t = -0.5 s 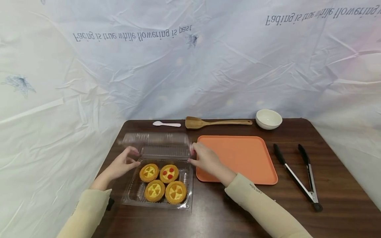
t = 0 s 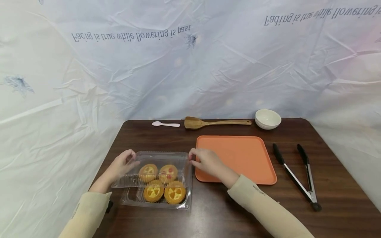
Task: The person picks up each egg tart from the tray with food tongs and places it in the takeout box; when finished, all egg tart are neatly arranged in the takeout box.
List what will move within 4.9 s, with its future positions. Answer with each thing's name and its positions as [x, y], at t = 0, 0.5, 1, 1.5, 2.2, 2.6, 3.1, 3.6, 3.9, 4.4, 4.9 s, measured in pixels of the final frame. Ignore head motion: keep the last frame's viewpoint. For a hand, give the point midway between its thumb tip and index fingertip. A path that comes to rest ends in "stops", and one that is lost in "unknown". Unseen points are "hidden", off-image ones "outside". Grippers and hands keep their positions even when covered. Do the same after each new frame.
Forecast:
left hand: [136, 163] [133, 164] [134, 167] [133, 167] [133, 167] [133, 167] [127, 182] [120, 203] [121, 203] [121, 206] [120, 207]
right hand: [191, 162] [192, 162] [192, 166] [195, 201] [187, 211] stops

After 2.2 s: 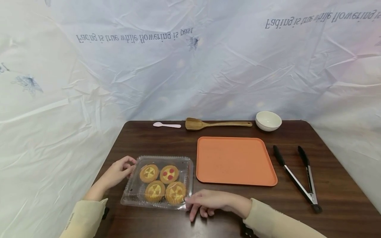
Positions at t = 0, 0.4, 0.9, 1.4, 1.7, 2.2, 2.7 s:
left hand: [135, 167] [134, 167] [128, 182] [122, 202] [122, 203] [122, 206] [122, 206]

